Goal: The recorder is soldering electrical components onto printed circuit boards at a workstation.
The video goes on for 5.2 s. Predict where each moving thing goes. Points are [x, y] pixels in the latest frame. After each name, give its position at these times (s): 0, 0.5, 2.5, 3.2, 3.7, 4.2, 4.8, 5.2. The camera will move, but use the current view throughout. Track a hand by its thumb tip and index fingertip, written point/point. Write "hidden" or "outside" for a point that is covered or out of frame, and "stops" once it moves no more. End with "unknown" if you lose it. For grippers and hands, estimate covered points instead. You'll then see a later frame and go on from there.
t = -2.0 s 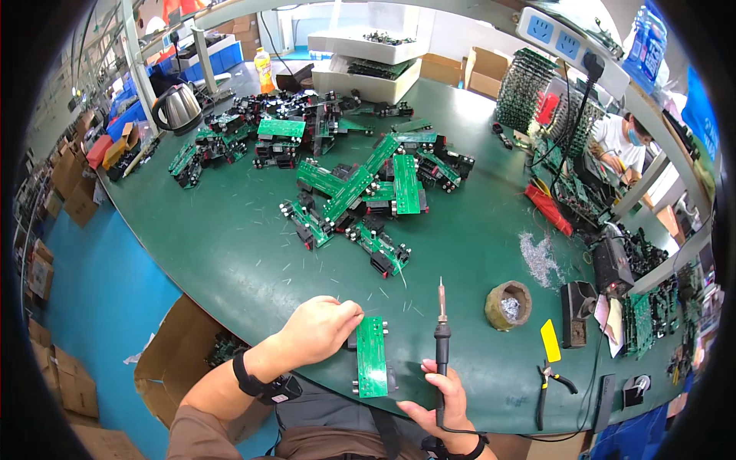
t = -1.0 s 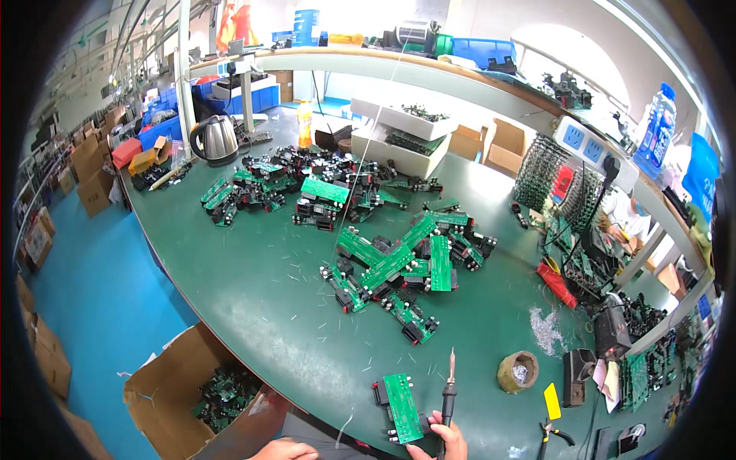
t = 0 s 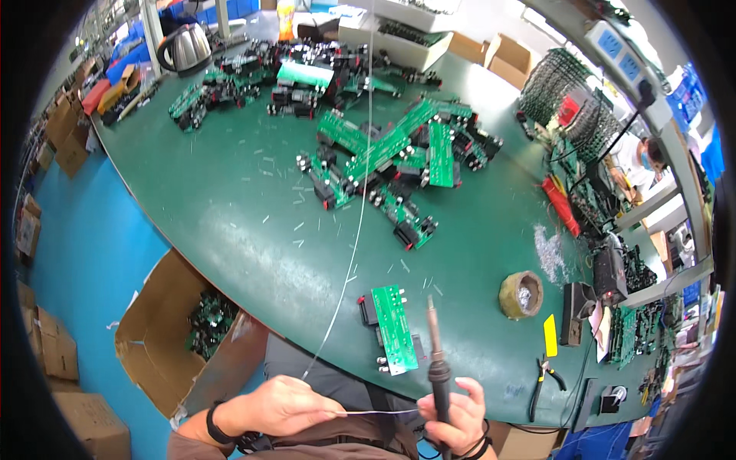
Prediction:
soldering iron: [439, 375] [411, 367] [450, 347] [440, 348] [454, 344] [525, 340] [470, 367] [461, 368]
solder wire: [362, 412] [378, 394] [357, 308] [356, 311] [354, 308] [338, 308] [352, 330] [357, 335]
left hand: [332, 419]/[345, 414] [367, 403]/[368, 382] [342, 315]/[343, 310] [342, 315]/[343, 311] [339, 313]/[341, 309] [320, 312]/[323, 310] [334, 336]/[334, 328] [339, 337]/[340, 333]
right hand: [419, 416]/[425, 425] [401, 407]/[404, 411] [495, 370]/[490, 360] [479, 373]/[480, 361] [490, 371]/[488, 359] [524, 387]/[540, 372] [504, 393]/[506, 378] [509, 388]/[496, 373]

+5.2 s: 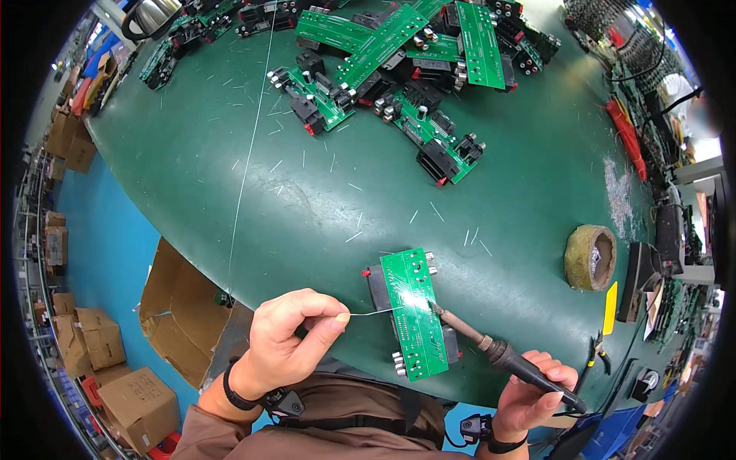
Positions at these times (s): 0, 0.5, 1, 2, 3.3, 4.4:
soldering iron: [506, 358] [494, 360] [493, 359] [495, 356] [542, 364] [506, 355]
solder wire: [365, 314] [387, 309] [388, 308] [389, 307] [385, 313] [398, 308]
left hand: [339, 318]/[339, 314] [364, 312]/[366, 305] [368, 311]/[368, 304] [368, 312]/[368, 304] [359, 311]/[359, 306] [376, 316]/[374, 314]
right hand: [559, 400]/[548, 370] [544, 414]/[543, 382] [541, 413]/[540, 384] [549, 405]/[543, 376] [577, 422]/[576, 387] [557, 411]/[554, 379]

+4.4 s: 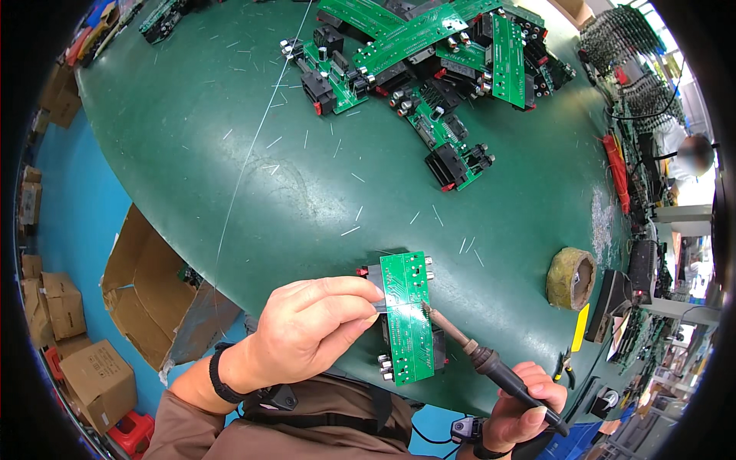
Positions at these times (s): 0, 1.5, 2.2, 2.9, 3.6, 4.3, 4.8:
soldering iron: [489, 363] [482, 393] [476, 396] [463, 407] [462, 407] [481, 400] [485, 397]
solder wire: [391, 310] [368, 347] [360, 357] [366, 359] [368, 357] stops
left hand: [365, 316]/[367, 315] [343, 338]/[338, 340] [341, 349]/[332, 347] [345, 351]/[339, 350] [347, 351]/[341, 349] [348, 349]/[343, 350] [350, 344]/[342, 346]
right hand: [537, 419]/[532, 389] [529, 441]/[522, 415] [528, 438]/[519, 416] outside/[507, 429] outside/[505, 431] [524, 445]/[533, 420] [518, 443]/[530, 420]

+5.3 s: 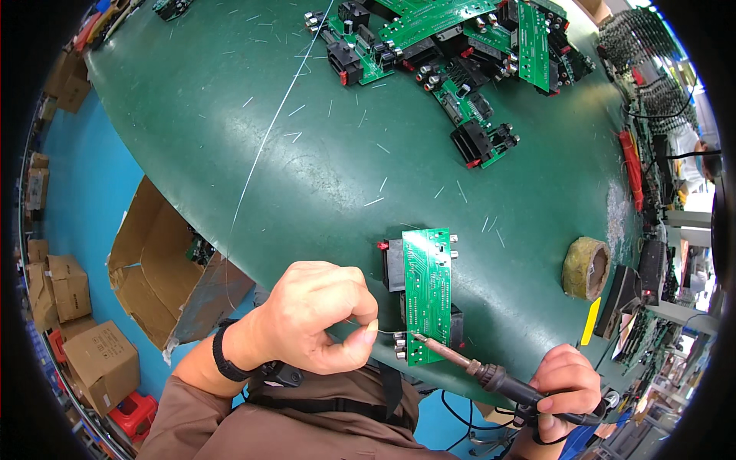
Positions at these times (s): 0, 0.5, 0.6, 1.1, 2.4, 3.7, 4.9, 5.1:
soldering iron: [497, 379] [488, 384] [487, 384] [485, 385] [495, 386] [490, 388] [479, 391] [502, 400]
right hand: [532, 425]/[542, 404] [519, 431]/[532, 414] [516, 432]/[530, 416] [513, 435]/[527, 417] [525, 432]/[538, 416] [532, 437]/[539, 409] [520, 443]/[525, 426] [539, 445]/[549, 423]

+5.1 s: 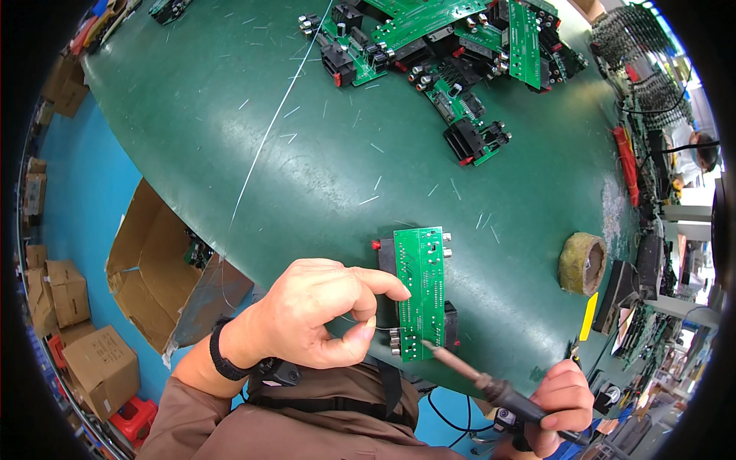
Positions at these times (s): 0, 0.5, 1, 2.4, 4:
green circuit board: [420, 294] [421, 292] [418, 289] [417, 290] [430, 280]
soldering iron: [501, 394] [520, 374] [485, 400] [475, 405] [482, 381]
solder wire: [386, 329] [380, 330] [410, 350] [356, 317] [265, 227]
left hand: [358, 321]/[356, 321] [359, 323]/[356, 329] [386, 349]/[379, 355] [338, 319]/[335, 329] [389, 333]/[403, 315]
right hand: [540, 438]/[549, 416] [538, 435]/[546, 399] [513, 444]/[517, 420] [485, 453]/[500, 438] [520, 418]/[511, 396]

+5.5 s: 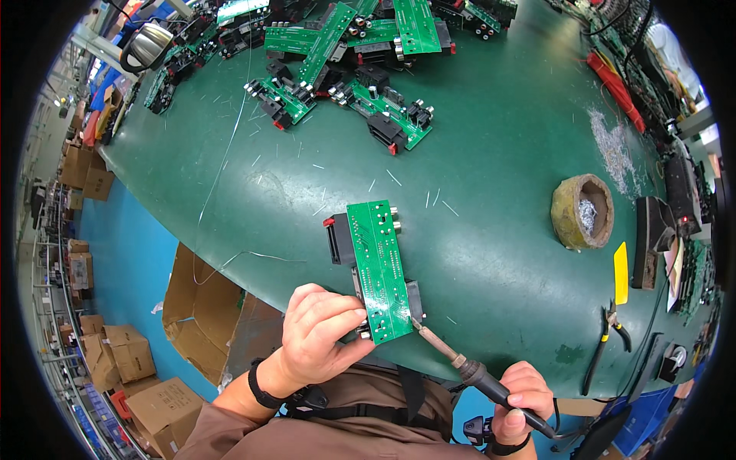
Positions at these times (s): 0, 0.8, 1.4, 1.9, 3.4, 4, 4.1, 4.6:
green circuit board: [379, 271] [345, 273] [366, 324] [364, 323] [361, 316] [348, 319] [344, 315] [339, 317]
soldering iron: [476, 375] [595, 289] [490, 311] [491, 309] [484, 296] [479, 300] stops
left hand: [372, 332]/[363, 314] [346, 339]/[315, 317] [367, 382]/[332, 371] [366, 382]/[335, 373] [363, 372]/[333, 365] [359, 373]/[326, 364] [358, 373]/[325, 363] [357, 376]/[320, 365]
right hand: [506, 426]/[513, 397] [573, 330]/[591, 313] [391, 400]/[454, 396] [392, 401]/[458, 389] [389, 392]/[453, 374] [385, 389]/[447, 380] [384, 389]/[446, 379] [382, 393]/[441, 383]

